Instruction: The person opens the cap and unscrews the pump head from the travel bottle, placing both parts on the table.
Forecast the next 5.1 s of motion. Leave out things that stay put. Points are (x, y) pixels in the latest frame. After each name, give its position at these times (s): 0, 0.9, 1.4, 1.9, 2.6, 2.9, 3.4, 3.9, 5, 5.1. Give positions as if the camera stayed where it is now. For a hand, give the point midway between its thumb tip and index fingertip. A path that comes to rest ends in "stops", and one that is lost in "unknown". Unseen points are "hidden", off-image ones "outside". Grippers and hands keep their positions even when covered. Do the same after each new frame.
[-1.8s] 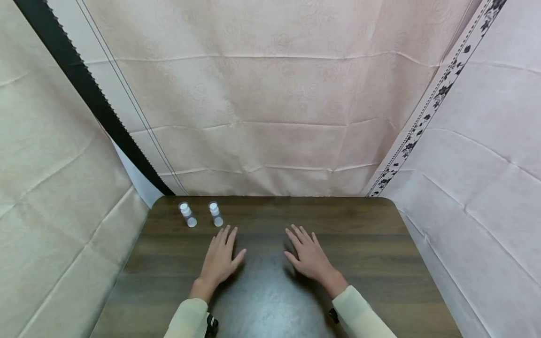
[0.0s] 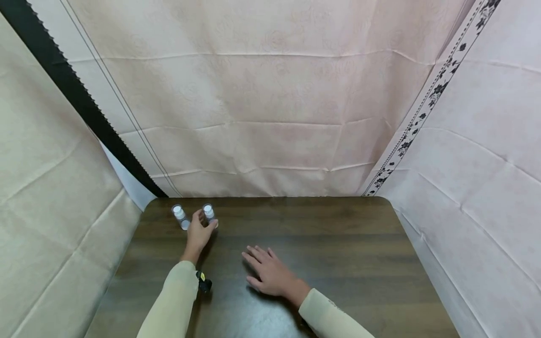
clear travel bottle: (211, 219) (212, 220) (220, 220) (235, 223) (256, 231) (264, 235) (273, 240) (275, 242) (278, 246) (278, 247)
clear plastic cap: (207, 208) (208, 209) (218, 209) (238, 213) (266, 222) (279, 228) (289, 237) (291, 239) (294, 243) (295, 244)
white pump head: (209, 211) (209, 212) (218, 213) (238, 216) (263, 224) (275, 230) (285, 237) (287, 240) (290, 244) (290, 245)
left hand: (207, 215) (212, 217) (220, 218) (237, 220) (260, 229) (268, 235) (275, 239) (275, 241) (275, 246) (276, 246)
right hand: (243, 265) (249, 256) (263, 242) (278, 236) (286, 229) (285, 227) (279, 234) (282, 239) (286, 243) (286, 244)

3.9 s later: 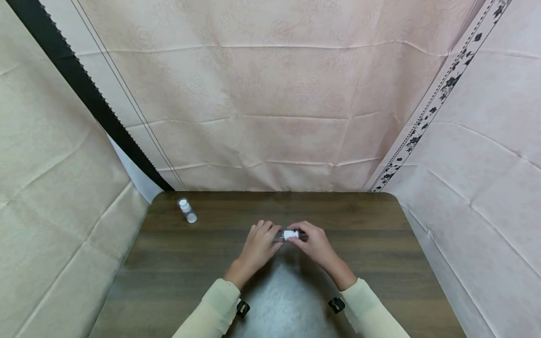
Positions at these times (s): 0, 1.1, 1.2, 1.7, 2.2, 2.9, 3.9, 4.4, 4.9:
clear plastic cap: (295, 235) (299, 239) (299, 239) (302, 242) (314, 235) (312, 226) (304, 219) stops
white pump head: (291, 235) (294, 240) (295, 240) (297, 243) (291, 237) (282, 229) stops
right hand: (286, 234) (290, 238) (291, 239) (293, 242) (308, 236) (306, 226) (301, 220) (298, 223) (297, 216)

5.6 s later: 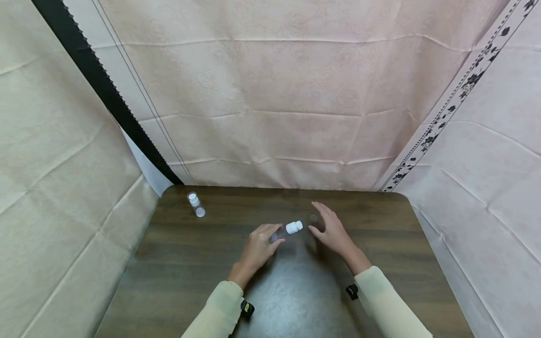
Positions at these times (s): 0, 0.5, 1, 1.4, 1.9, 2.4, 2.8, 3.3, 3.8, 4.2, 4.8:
clear travel bottle: (281, 233) (284, 233) (289, 235) (292, 236) (293, 236) (294, 239) stops
white pump head: (294, 227) (298, 228) (302, 231) (305, 234) (306, 234) stops
left hand: (281, 233) (284, 233) (287, 234) (290, 235) (290, 236) stops
right hand: (309, 215) (310, 224) (303, 229) (300, 231) (300, 233) (300, 237) (299, 240) (301, 233) (301, 237) (300, 240) (302, 231)

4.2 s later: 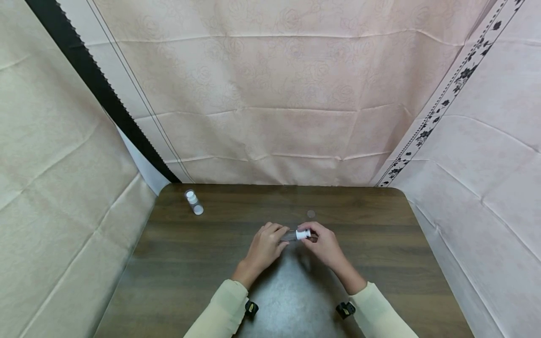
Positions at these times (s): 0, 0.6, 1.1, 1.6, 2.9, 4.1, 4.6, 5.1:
white pump head: (303, 235) (305, 233) (305, 233) (306, 233) (307, 232) (308, 229) (308, 226) (323, 217)
right hand: (298, 235) (300, 227) (299, 233) (301, 228) (304, 228) (305, 229) (306, 225) (321, 216)

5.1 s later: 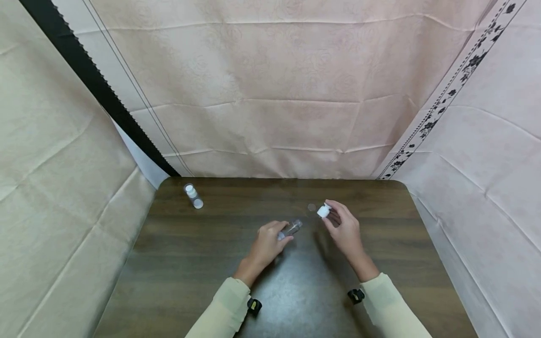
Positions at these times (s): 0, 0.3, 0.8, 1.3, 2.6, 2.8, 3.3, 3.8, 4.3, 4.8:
clear travel bottle: (290, 230) (288, 231) (285, 229) (285, 228) (282, 226) (281, 225) (280, 221) (277, 214) (277, 208) (276, 202)
left hand: (289, 231) (287, 231) (284, 230) (283, 228) (281, 227) (280, 226) (278, 223) (277, 214) (277, 208) (276, 203)
right hand: (322, 210) (328, 208) (329, 206) (329, 207) (329, 210) (329, 211) (330, 211) (332, 209) (327, 216) (316, 234)

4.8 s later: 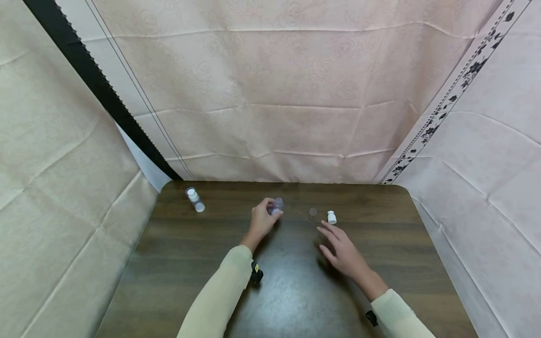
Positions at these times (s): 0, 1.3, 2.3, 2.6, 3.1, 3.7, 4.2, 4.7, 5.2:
left hand: (278, 207) (281, 208) (261, 210) (254, 213) (226, 217) (189, 215) (186, 204) (193, 200) (194, 201)
right hand: (317, 238) (302, 256) (292, 240) (284, 237) (271, 236) (260, 239) (252, 247) unknown

